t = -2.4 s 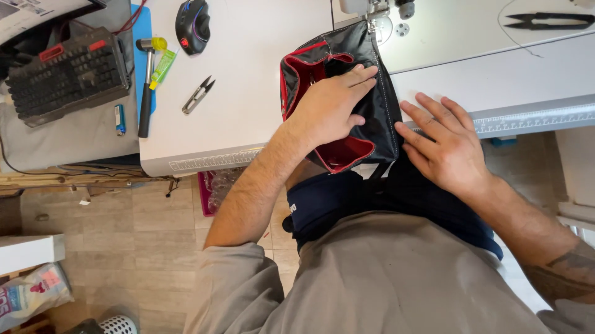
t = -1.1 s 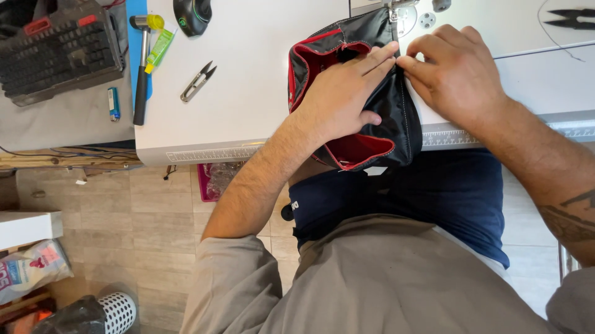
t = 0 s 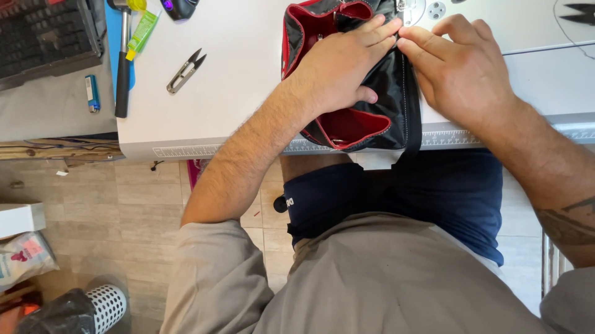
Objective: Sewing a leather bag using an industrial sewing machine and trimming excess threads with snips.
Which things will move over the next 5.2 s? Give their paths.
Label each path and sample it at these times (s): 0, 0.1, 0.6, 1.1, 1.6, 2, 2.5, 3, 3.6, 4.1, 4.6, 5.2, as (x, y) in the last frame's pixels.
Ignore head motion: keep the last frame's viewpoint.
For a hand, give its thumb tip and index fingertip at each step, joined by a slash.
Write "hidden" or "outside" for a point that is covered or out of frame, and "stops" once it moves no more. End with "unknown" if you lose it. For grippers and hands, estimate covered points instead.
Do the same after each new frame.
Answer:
black bag with red lining: (350, 74) (349, 74) (351, 70) (347, 65) (350, 64) (346, 64) (347, 61) (345, 59) (346, 59) (345, 59) (346, 56) (343, 51)
left hand: (370, 101)/(397, 33) (367, 100)/(391, 45) (380, 145)/(404, 95) (384, 143)/(396, 91) (386, 140)/(391, 103) (378, 119)/(389, 100) (376, 103)/(399, 55) (374, 95)/(400, 54) (374, 96)/(400, 57) (372, 96)/(387, 77) (374, 100)/(398, 69) (373, 88)/(394, 61)
right hand: (414, 54)/(400, 41) (416, 54)/(401, 42) (427, 67)/(421, 57) (434, 60)/(426, 57) (415, 64)/(409, 58) (416, 64)/(404, 55) (422, 54)/(409, 49) (436, 59)/(420, 58) (416, 65)/(406, 58) (419, 68)/(414, 70) (421, 62)/(406, 55) (413, 61)/(401, 48)

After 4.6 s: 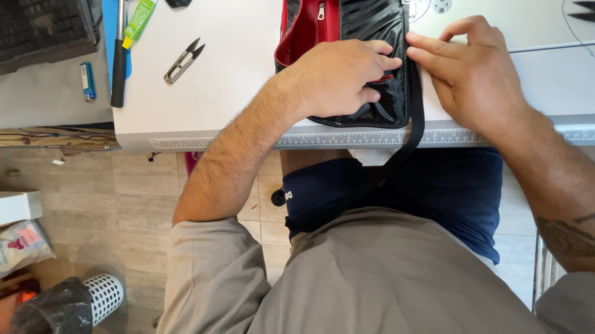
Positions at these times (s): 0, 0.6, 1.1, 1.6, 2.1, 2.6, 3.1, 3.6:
black bag with red lining: (346, 50) (343, 45) (343, 40) (344, 40) (343, 33) stops
black binding tape: (416, 135) (416, 134) (409, 132) (410, 137) (410, 136) (401, 132) (390, 125) (388, 125)
left hand: (373, 96)/(398, 64) (373, 83)/(395, 56) (371, 68)/(387, 45) (365, 90)/(383, 60) (366, 85)/(399, 35) (367, 77)/(401, 29) (367, 63)/(390, 42) (365, 55)/(378, 66)
right hand: (422, 58)/(407, 50) (414, 57)/(403, 43) (419, 54)/(404, 32) (425, 55)/(408, 47) (420, 59)/(406, 45) (428, 57)/(406, 41) (442, 52)/(411, 38) (457, 40)/(447, 9)

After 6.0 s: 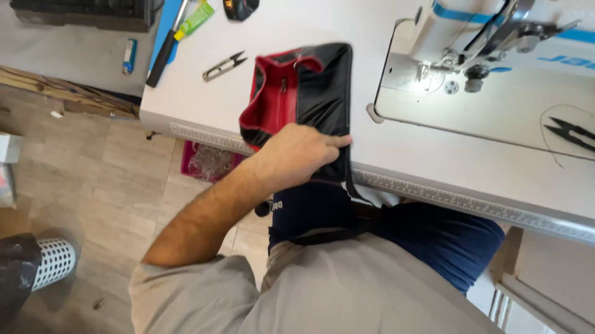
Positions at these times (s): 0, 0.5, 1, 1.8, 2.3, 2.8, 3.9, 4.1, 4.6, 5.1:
black bag with red lining: (302, 104) (291, 108) (323, 169) (352, 157) (355, 161) (356, 164) (323, 209) (321, 211) (330, 217) (324, 220)
black thread snips: (573, 134) (545, 149) (521, 163) (410, 130) (391, 122) (390, 126) (354, 253) (347, 267) (351, 276) (343, 275)
black binding tape: (351, 187) (356, 188) (384, 194) hidden hidden hidden hidden hidden hidden hidden
left hand: (317, 164)/(326, 159) (347, 129)/(351, 98) (352, 147)/(346, 146) (392, 105)/(381, 107) (395, 104)/(378, 109) (393, 94)/(377, 99) (281, 211)/(280, 204) (273, 235)/(277, 219) (285, 236)/(288, 244) (291, 241)/(286, 239)

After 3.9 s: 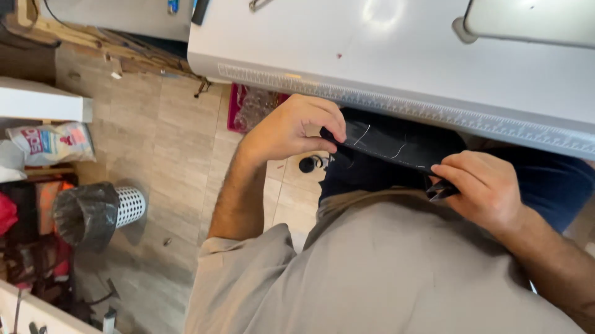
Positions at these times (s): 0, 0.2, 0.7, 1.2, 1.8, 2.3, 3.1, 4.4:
black bag with red lining: (390, 148) (388, 152) (394, 162) (385, 167) (376, 170) (373, 168) (387, 169) (393, 168)
black thread snips: (443, 188) (433, 203) (436, 215) (422, 218) (370, 211) (358, 209) (435, 208) (473, 190)
left hand: (342, 150)/(341, 141) (332, 177)/(336, 160) (340, 184)/(345, 192) (348, 189)/(342, 186) (340, 192)/(343, 200) (344, 194)/(343, 200) (377, 191)/(392, 194) (332, 154)/(337, 162)
right hand: (433, 173)/(436, 168) (427, 184)/(431, 180) (429, 204)/(433, 200) (431, 217)/(424, 206) (375, 208)/(381, 194) (362, 207)/(371, 194) (434, 195)/(432, 193) (455, 187)/(464, 183)

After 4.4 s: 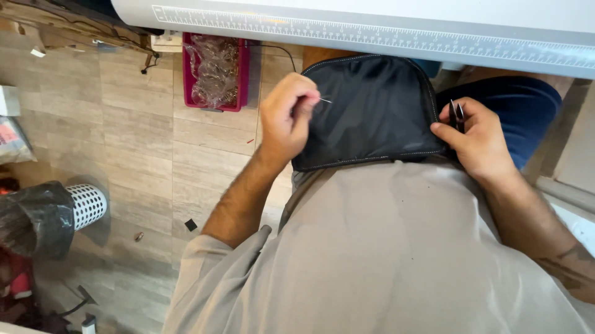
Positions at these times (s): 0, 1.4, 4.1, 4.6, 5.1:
black bag with red lining: (370, 113) outside hidden hidden outside
black thread snips: (456, 118) (497, 89) hidden hidden outside
black binding tape: hidden (459, 77) hidden hidden outside
left hand: (307, 91)/(312, 100) outside unknown
right hand: (434, 124)/(443, 118) (459, 94)/(467, 84) unknown

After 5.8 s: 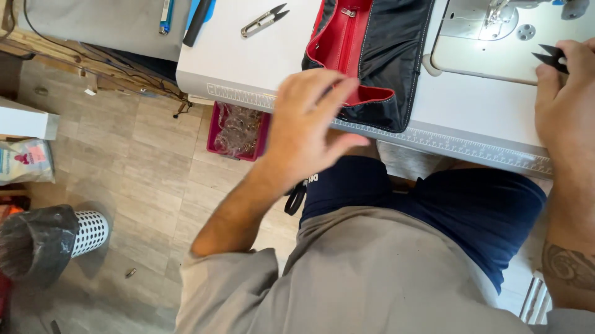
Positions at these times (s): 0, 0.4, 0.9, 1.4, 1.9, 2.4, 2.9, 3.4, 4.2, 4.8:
black bag with red lining: (367, 56) (336, 38) (332, 42) (326, 44) (277, 34) (301, 39) (371, 84) (371, 96) (363, 98) (287, 32)
black thread snips: (555, 59) (559, 57) (556, 63) (552, 69) (413, 96) (419, 88) (457, 99) (493, 115) (466, 124) hidden
left hand: (377, 142)/(356, 84) (283, 65)/(293, 69) (334, 80)/(318, 44) (386, 7)/(368, 17) outside (240, 0)/(242, 3) (345, 88)/(308, 90) (362, 113)/(328, 112) (349, 113)/(316, 110) (384, 67)/(375, 66)

